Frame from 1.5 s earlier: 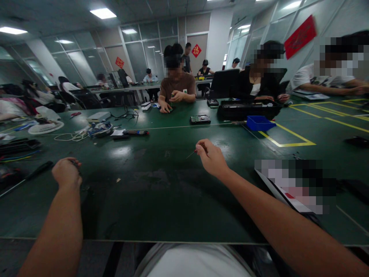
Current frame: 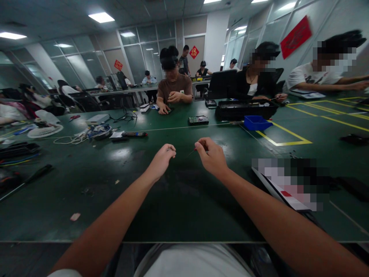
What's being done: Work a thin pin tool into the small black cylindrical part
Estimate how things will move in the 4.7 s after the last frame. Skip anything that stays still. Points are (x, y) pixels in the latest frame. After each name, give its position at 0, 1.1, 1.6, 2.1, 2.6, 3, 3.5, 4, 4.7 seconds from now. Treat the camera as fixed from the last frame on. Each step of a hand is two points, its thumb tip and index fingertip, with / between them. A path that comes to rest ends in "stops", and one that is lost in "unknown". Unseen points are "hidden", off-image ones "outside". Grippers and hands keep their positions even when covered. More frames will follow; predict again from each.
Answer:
small black cylindrical part: (171, 152) (176, 159) stops
left hand: (173, 155)/(174, 152) (180, 163)/(182, 153) stops

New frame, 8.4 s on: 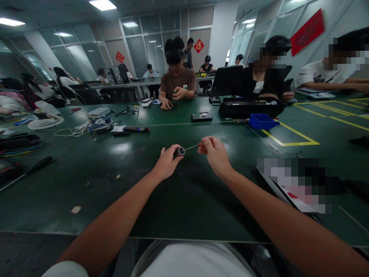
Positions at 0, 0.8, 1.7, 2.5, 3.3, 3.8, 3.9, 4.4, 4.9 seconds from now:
small black cylindrical part: (179, 152) (178, 150) (179, 152) (179, 153) (180, 156) (179, 157) (180, 156) (170, 149) (179, 165)
small metal ring insert: hidden hidden hidden hidden hidden (186, 156) (187, 161) (183, 166) (182, 165)
left hand: (181, 156)/(182, 149) (180, 155)/(182, 147) (180, 157)/(182, 148) (180, 158)/(182, 150) (182, 161)/(184, 152) (182, 161)/(184, 152) (181, 160)/(183, 152) (174, 150)/(175, 147) (184, 169)/(184, 167)

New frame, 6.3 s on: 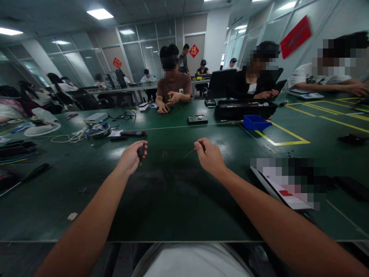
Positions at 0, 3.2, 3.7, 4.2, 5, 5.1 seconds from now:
small black cylindrical part: hidden (29, 186) (66, 166) (115, 160) (177, 153) (177, 153)
left hand: (143, 144)/(146, 144) (29, 180)/(24, 179) (70, 165)/(66, 158) unknown

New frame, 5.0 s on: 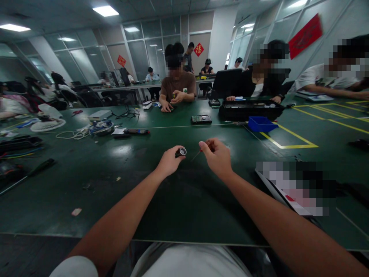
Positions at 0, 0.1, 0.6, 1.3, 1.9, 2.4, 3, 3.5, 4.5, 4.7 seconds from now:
right hand: (200, 142)/(204, 148) (202, 142)/(204, 146) (201, 144)/(201, 144) (194, 148)/(199, 152) (193, 149)/(199, 153) (193, 149)/(198, 153) (198, 143)/(198, 149) (204, 142)/(200, 142) (208, 138)/(205, 143) (206, 139)/(203, 143)

